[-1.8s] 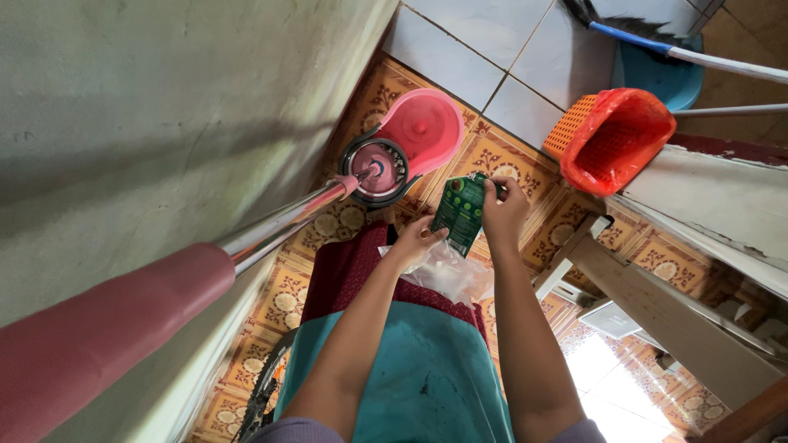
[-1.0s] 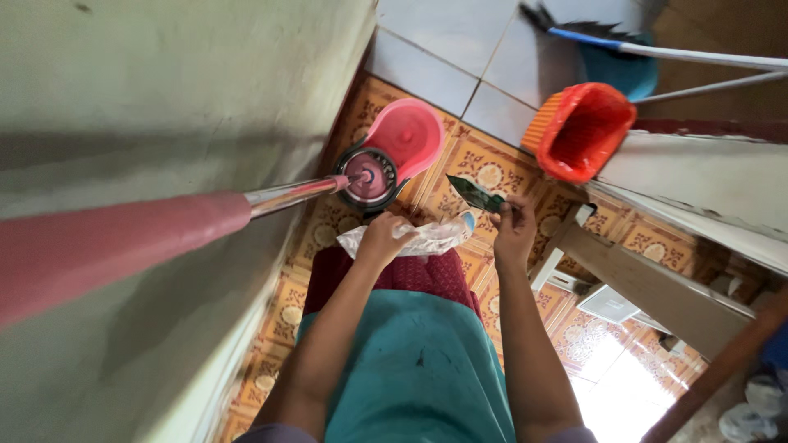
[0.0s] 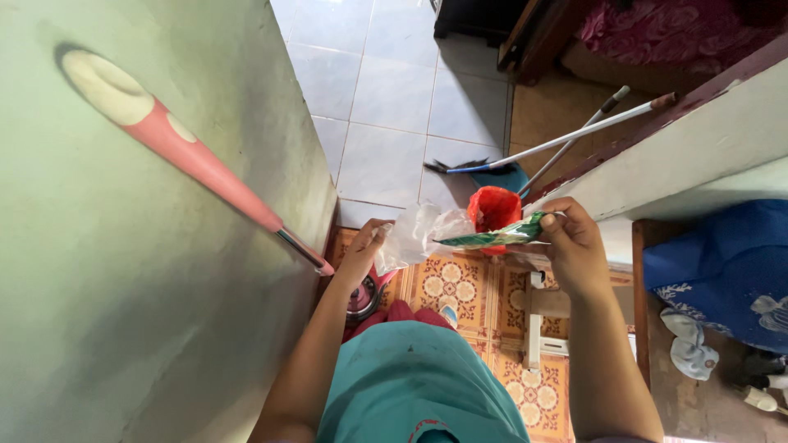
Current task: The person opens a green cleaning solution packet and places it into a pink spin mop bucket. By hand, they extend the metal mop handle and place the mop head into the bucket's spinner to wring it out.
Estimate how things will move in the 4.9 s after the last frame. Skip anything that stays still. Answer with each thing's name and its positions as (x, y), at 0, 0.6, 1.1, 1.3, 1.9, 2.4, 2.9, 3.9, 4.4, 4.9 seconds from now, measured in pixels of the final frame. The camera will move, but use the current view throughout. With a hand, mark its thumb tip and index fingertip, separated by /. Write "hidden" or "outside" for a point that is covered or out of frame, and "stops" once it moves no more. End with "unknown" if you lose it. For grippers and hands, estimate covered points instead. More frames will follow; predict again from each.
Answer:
green cleaning solution packet: (495, 235) (469, 232) (445, 217) (442, 215) (437, 219) (436, 227) (442, 228) (432, 235) (400, 255) (404, 251)
clear plastic bag: (416, 236) (420, 249) (432, 243) (430, 242) (427, 240) (425, 241) (430, 235) (420, 245) (387, 247) (392, 247)
left hand: (384, 231)/(394, 225) (392, 219)/(415, 214) (411, 237)/(410, 225) (407, 234)/(407, 222) (400, 226)/(402, 214) (398, 241)/(364, 206) (373, 245)/(387, 236) (410, 226)/(419, 211) (399, 228)/(412, 215) (395, 222)/(403, 224)
right hand: (545, 216)/(540, 212) (505, 210)/(497, 210) (492, 204)/(490, 189) (472, 234)/(478, 224) (472, 224)/(475, 202) (462, 223)/(473, 237) (467, 228)/(468, 235) (448, 239)/(448, 235) (409, 254)/(418, 242) (413, 246)/(411, 240)

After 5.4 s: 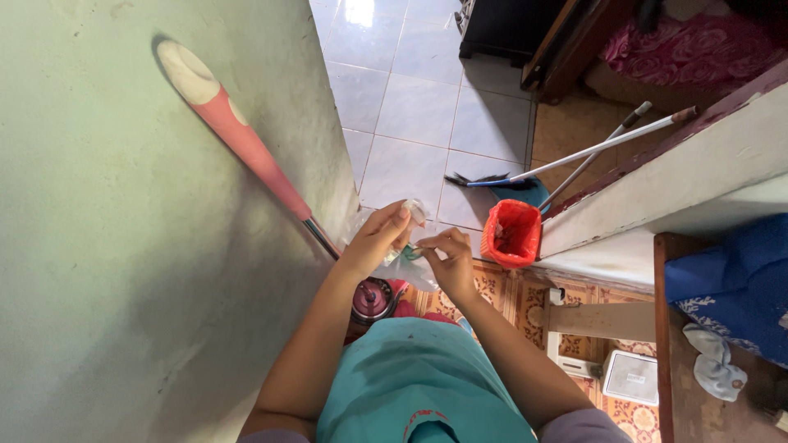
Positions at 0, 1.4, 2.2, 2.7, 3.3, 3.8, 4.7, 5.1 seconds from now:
green cleaning solution packet: (410, 253) (564, 267) (596, 229) (612, 230) (655, 216) (681, 205) (626, 205) (603, 218)
clear plastic bag: (404, 252) (633, 223) (660, 201) (664, 201) (725, 173) (766, 159) outside (754, 145)
blue fabric tote bag: (736, 288) (736, 288) (728, 273) (738, 269) (754, 257) (770, 254) outside outside
left hand: (404, 209)/(422, 227) (536, 276)/(531, 228) (585, 246)/(573, 230) (607, 232)/(599, 229) (641, 235)/(632, 212) (644, 225)/(653, 203) (600, 183)/(606, 173) (579, 191)/(588, 182)
right hand: (421, 251)/(419, 244) (591, 282)/(590, 260) (719, 240)/(731, 226) (720, 246)/(732, 232) (722, 233)/(734, 222) (717, 236)/(738, 225) (649, 242)/(658, 233) (643, 242)/(652, 221)

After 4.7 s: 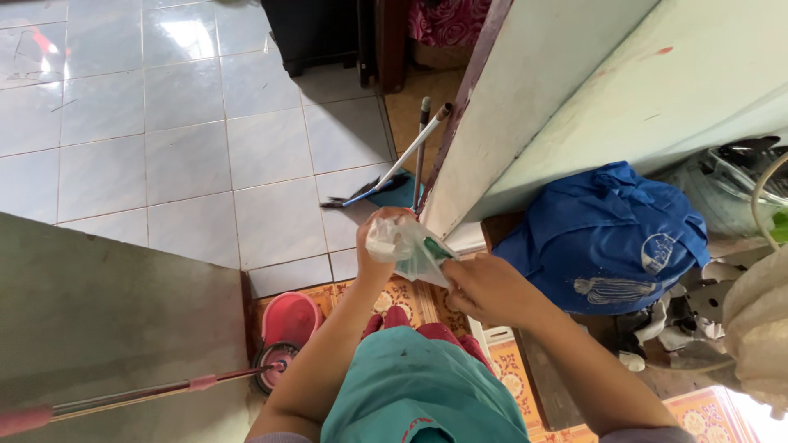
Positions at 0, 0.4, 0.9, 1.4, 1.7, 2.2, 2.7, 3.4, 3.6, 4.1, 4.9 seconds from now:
green cleaning solution packet: (427, 255) (409, 279) (395, 296) (420, 264) (447, 258) (489, 221) (518, 207) hidden hidden hidden hidden
clear plastic bag: (409, 250) (397, 284) (396, 302) (420, 253) (436, 249) (490, 214) (524, 195) (540, 213) stops
pink spin mop with metal shaft: (111, 400) (111, 400) (111, 400) (111, 400) (111, 400) (111, 400) (111, 400) (111, 400) (111, 400) (111, 400) (262, 390)
blue fabric tote bag: (603, 240) (603, 240) (603, 240) (603, 240) (603, 240) (622, 222) (631, 208) outside stops
left hand: (403, 233)/(405, 221) (392, 244)/(394, 234) (398, 261)/(396, 246) (401, 245)/(409, 238) (437, 277)/(439, 255) (467, 244)/(464, 226) (492, 218)/(493, 202) (433, 265)/(439, 247) (346, 285)/(344, 269) (245, 400)/(243, 391) (302, 344)/(302, 339)
right hand: (453, 295)/(457, 283) (437, 308)/(445, 274) (465, 320)/(472, 307) (440, 278)/(459, 224) (460, 263)/(458, 249) (540, 218)/(560, 185) (553, 247)/(565, 220) (528, 218)/(533, 197) (433, 257)/(427, 238) (144, 410)/(120, 367) (278, 358)/(294, 361)

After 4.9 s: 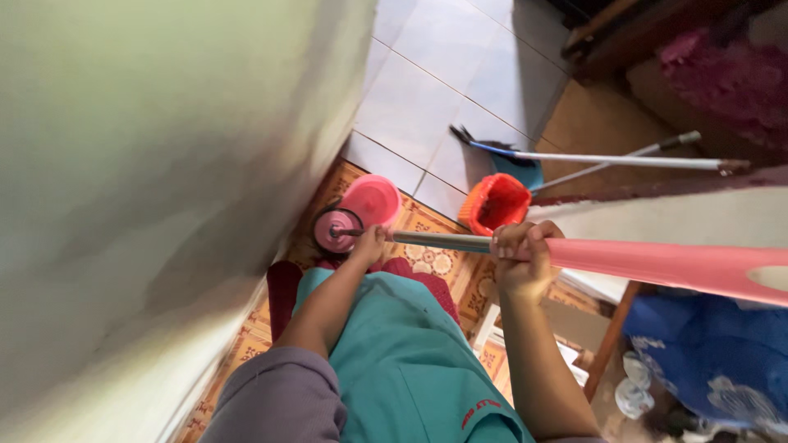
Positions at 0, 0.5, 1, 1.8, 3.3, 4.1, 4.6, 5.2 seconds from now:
pink spin mop with metal shaft: (474, 244) (511, 238) (496, 197) (439, 203) (493, 207) (492, 190) (431, 209) (398, 227)
left hand: (386, 224)/(382, 220) (372, 206)/(371, 193) (356, 208)/(357, 192) (424, 232)/(422, 194) (477, 245)/(468, 235) (508, 266)/(496, 263) (436, 318)/(445, 303) (394, 253)/(396, 244)
right hand: (536, 233)/(531, 245) (585, 232)/(580, 244) (529, 167)/(535, 177) (434, 191)/(443, 189) (470, 237)/(473, 238) (530, 249)/(530, 263) (458, 294)/(443, 308) (392, 229)/(386, 236)

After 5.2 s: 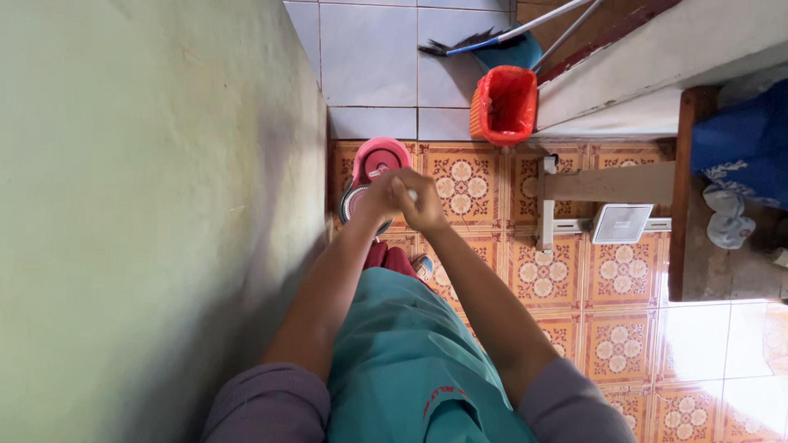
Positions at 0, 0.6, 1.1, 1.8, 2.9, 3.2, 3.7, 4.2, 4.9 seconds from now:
pink spin mop with metal shaft: (394, 185) (416, 159) (412, 174) (395, 180) (416, 175) (402, 165) (397, 184) (396, 184) (423, 229)
left hand: (415, 201)/(413, 191) (450, 150)/(432, 154) (455, 174)/(441, 168) (415, 203)/(413, 192) (454, 178)/(442, 176) (448, 196)/(436, 191) (429, 229)/(421, 223) (414, 218)/(415, 196) (437, 215)/(426, 200)
right hand: (397, 183)/(396, 193) (407, 120)/(411, 158) (429, 154)/(429, 182) (395, 193)/(396, 197) (436, 166)/(436, 193) (424, 182)/(427, 207) (409, 220)/(412, 232) (401, 210)/(400, 210) (485, 354)/(487, 362)

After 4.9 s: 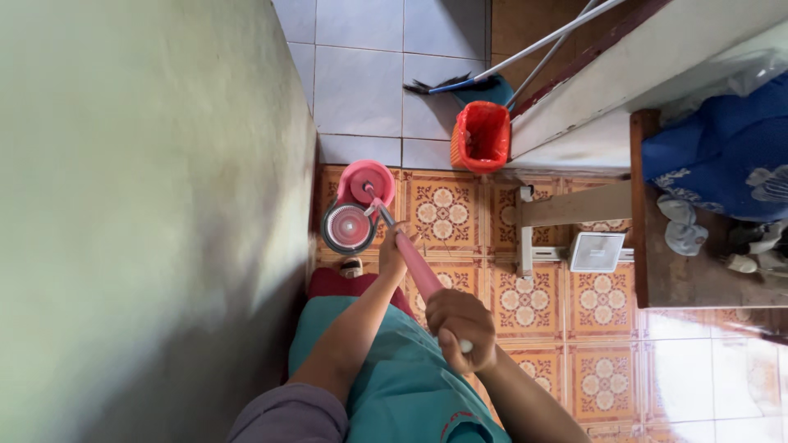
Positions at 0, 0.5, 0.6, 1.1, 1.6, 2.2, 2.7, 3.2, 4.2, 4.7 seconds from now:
pink spin mop with metal shaft: (400, 239) (477, 307) (490, 323) (468, 342) (366, 255) (307, 255) (302, 287) (324, 268) (312, 299) (331, 265)
left hand: (418, 236)/(408, 222) (482, 269)/(473, 258) (491, 279)/(483, 269) (466, 299)/(464, 285) (378, 250)/(361, 219) (314, 254)/(311, 230) (325, 271)/(307, 223) (365, 255)/(361, 245) (392, 316)/(384, 300) (375, 279)/(377, 273)
right hand: (439, 324)/(443, 336) outside outside outside (381, 252)/(391, 283) (304, 219)/(312, 236) (355, 217)/(357, 238) (327, 277)/(333, 284) (335, 351)/(356, 358) (339, 294)/(349, 299)

